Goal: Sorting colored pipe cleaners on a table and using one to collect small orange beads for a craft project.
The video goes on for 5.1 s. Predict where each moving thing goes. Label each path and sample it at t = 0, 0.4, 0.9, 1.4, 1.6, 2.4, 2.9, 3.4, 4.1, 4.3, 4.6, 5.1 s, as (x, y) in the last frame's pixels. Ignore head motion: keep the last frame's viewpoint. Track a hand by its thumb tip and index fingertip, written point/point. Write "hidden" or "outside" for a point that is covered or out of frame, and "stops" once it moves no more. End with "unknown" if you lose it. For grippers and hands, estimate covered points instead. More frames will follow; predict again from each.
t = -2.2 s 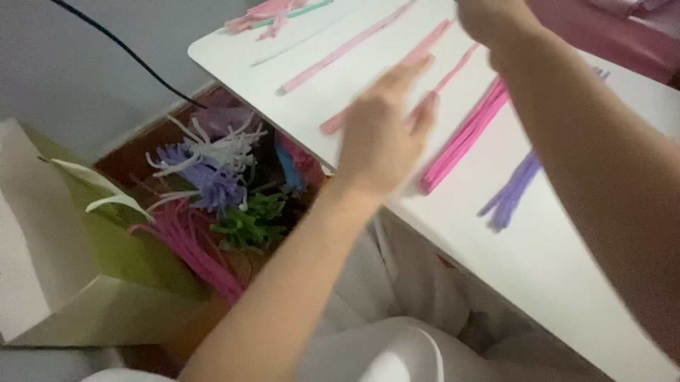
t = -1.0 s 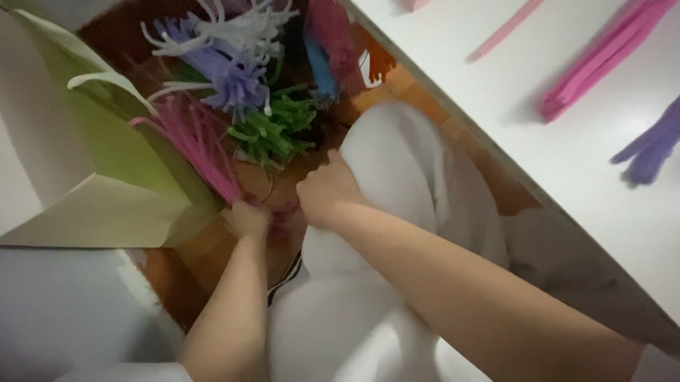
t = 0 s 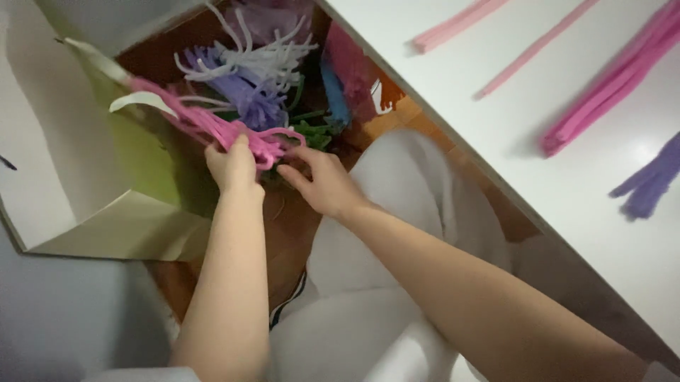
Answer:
loose bundle of hot pink pipe cleaners: (215, 127) (217, 131) (218, 135) (193, 144) (193, 146) (310, 335) hidden hidden hidden hidden hidden hidden
single hot pink pipe cleaner: hidden hidden hidden (288, 129) (367, 114) outside outside outside outside outside outside outside
left hand: (243, 129)/(226, 130) (251, 133)/(253, 139) (250, 136)/(263, 150) (228, 153)/(222, 144) (215, 150)/(213, 143) unknown
right hand: (282, 169)/(286, 154) (303, 150)/(308, 142) (284, 160)/(282, 165) (354, 84)/(350, 107) (507, 13)/(492, 42) outside outside outside outside outside outside outside

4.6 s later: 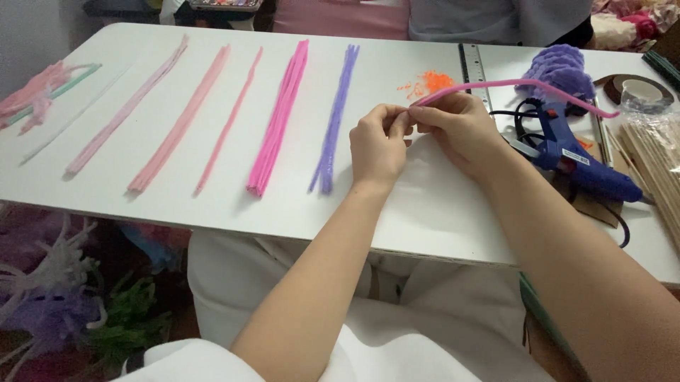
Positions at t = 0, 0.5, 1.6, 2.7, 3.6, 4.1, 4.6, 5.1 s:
single hot pink pipe cleaner: (515, 82) (508, 71) (493, 71) (492, 70) (483, 66) (457, 66) (448, 58) (439, 62)
left hand: (405, 114)/(410, 116) (398, 107)/(405, 115) (402, 110)/(404, 113) (410, 116)/(409, 114) (416, 117)/(415, 121) (422, 108)/(422, 139) (420, 127)/(413, 135) (419, 123)/(416, 131)
right hand: (409, 114)/(413, 106) (420, 102)/(423, 105) (415, 111)/(417, 116) (408, 106)/(412, 125) (426, 97)/(420, 105) (418, 101)/(417, 113) (416, 101)/(417, 119) (416, 98)/(412, 118)

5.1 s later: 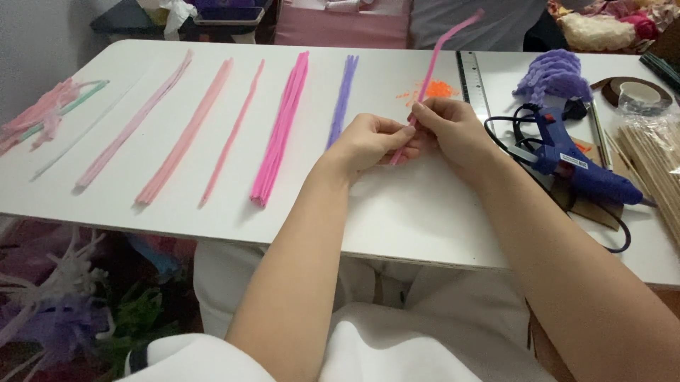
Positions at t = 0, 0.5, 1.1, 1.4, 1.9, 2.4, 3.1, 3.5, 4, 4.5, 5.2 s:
left hand: (413, 128)/(411, 136) (416, 135)/(413, 139) (416, 133)/(414, 142) (418, 131)/(416, 139) (410, 116)/(414, 138) (418, 127)/(417, 138) (409, 124)/(415, 135) (419, 124)/(421, 139) (414, 131)/(416, 143) (405, 136)/(414, 150) (409, 141)/(414, 152)
right hand: (410, 104)/(406, 123) (414, 102)/(412, 122) (417, 103)/(414, 121) (415, 103)/(415, 121) (414, 103)/(414, 122) (410, 103)/(408, 122) (413, 101)/(406, 120) (415, 100)/(409, 118) (416, 99)/(412, 118) (425, 97)/(421, 114) (423, 100)/(419, 118)

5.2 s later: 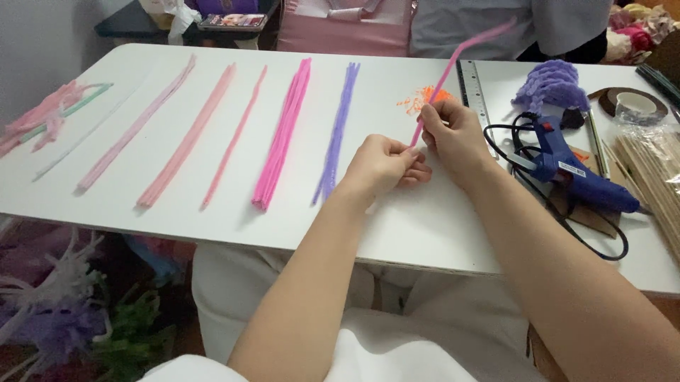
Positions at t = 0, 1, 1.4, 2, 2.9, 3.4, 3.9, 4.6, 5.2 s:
single hot pink pipe cleaner: (441, 83) (429, 86) (425, 86) (425, 79) (429, 89) (436, 89) (446, 87) (452, 91) (438, 90)
left hand: (411, 147)/(416, 158) (413, 135)/(414, 145) (416, 126)/(417, 141) (417, 125)/(417, 143) (407, 127)/(414, 143) (410, 140)/(414, 150) (413, 146)/(419, 159) (417, 148)/(424, 165) (418, 140)/(421, 151)
right hand: (425, 107)/(421, 125) (412, 109)/(410, 128) (411, 110)/(408, 129) (404, 111)/(400, 129) (413, 108)/(409, 127) (422, 105)/(420, 124) (433, 102)/(427, 119) (442, 99)/(434, 115) (426, 109)/(420, 125)

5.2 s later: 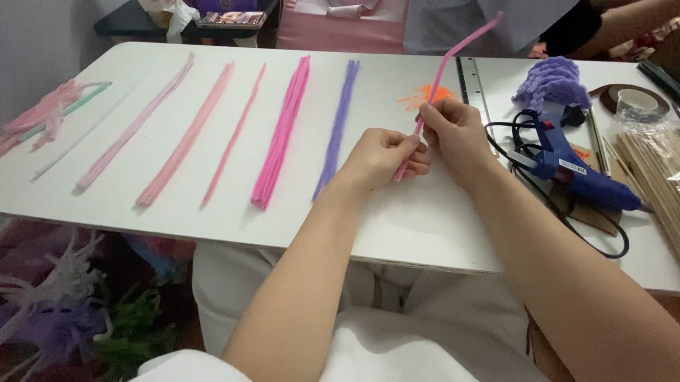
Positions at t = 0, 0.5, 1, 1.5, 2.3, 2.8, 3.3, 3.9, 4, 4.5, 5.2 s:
single hot pink pipe cleaner: (436, 86) (428, 83) (418, 89) (420, 96) (415, 102) (420, 103) (414, 109) (419, 112) (417, 112) (411, 117) (407, 120)
left hand: (416, 136)/(420, 148) (413, 130)/(416, 146) (406, 124)/(410, 140) (362, 102)/(409, 138) (419, 114)/(417, 139) (417, 117)/(420, 140) (415, 118)/(419, 141) (412, 117)/(419, 138) (411, 119)/(417, 136) (410, 118)/(415, 139) (409, 116)/(411, 132)
right hand: (424, 106)/(418, 122) (410, 111)/(408, 128) (404, 112)/(400, 127) (411, 105)/(408, 120) (407, 113)/(402, 123) (411, 108)/(406, 123) (406, 114)/(403, 131) (413, 108)/(411, 125) (411, 109)/(408, 126) (413, 113)/(405, 128) (412, 104)/(403, 121)

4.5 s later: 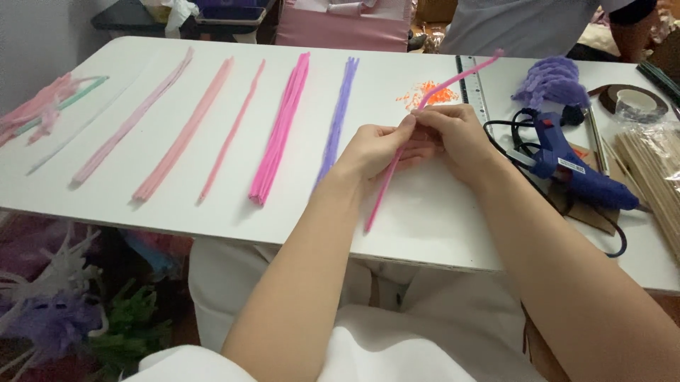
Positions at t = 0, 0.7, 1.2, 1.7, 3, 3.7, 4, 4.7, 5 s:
single hot pink pipe cleaner: (414, 115) (410, 117) (419, 121) (412, 134) (396, 138) (396, 137) (400, 141) (398, 142) (401, 151)
left hand: (413, 116)/(417, 138) (412, 114)/(414, 130) (422, 121)/(418, 135) (399, 97)/(411, 125) (405, 100)/(409, 116) (405, 106)/(409, 123) (406, 105)/(411, 126) (407, 115)/(411, 133) (388, 97)/(411, 130)
right hand: (416, 111)/(408, 126) (415, 101)/(405, 119) (424, 94)/(417, 111) (422, 102)/(415, 117) (412, 100)/(407, 111) (408, 105)/(406, 113) (407, 104)/(405, 114) (406, 102)/(406, 114) (407, 107)/(408, 121)

